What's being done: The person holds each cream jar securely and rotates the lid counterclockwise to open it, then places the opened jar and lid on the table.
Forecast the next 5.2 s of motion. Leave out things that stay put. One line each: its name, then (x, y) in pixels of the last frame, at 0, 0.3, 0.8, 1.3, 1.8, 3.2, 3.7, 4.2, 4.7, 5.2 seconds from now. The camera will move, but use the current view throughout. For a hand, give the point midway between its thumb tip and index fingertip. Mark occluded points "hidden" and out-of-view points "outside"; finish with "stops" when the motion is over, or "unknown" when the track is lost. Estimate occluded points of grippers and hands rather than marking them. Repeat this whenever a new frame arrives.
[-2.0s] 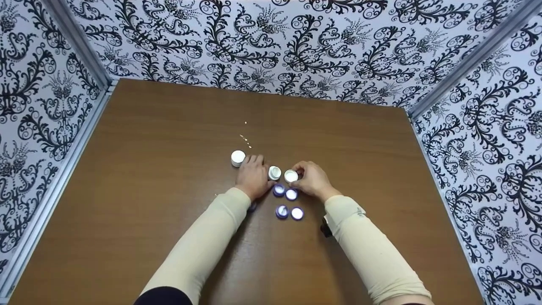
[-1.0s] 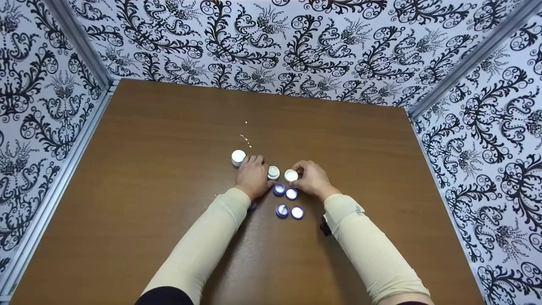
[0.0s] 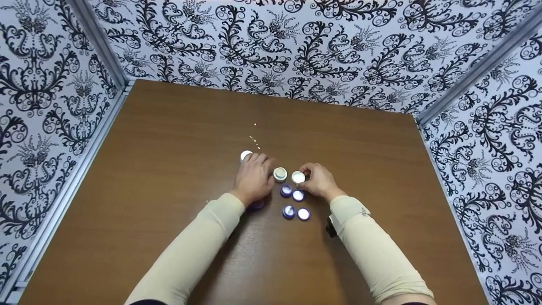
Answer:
left hand: (274, 171) (261, 179) (251, 206) (258, 205) (258, 205) (258, 202) (259, 205) (259, 208) stops
right hand: (301, 183) (301, 183) (300, 182) (300, 182) (304, 182) (261, 201) (261, 204) (262, 206) stops

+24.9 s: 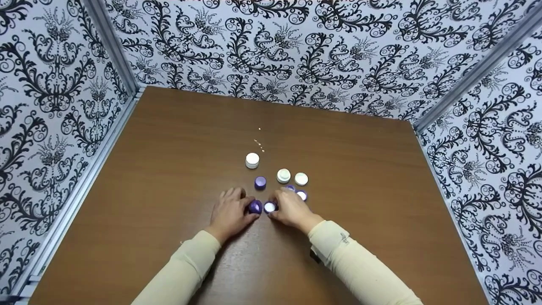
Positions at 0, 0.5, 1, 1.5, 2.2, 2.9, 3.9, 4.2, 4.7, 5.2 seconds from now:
left hand: (258, 209) (259, 208) (259, 208) (251, 204) (259, 187) (261, 188) (256, 184) (254, 185) (257, 185) (261, 189)
right hand: (273, 212) (273, 212) (272, 211) (273, 211) (272, 211) (272, 211) (272, 210) (274, 210) (274, 193) (266, 184)

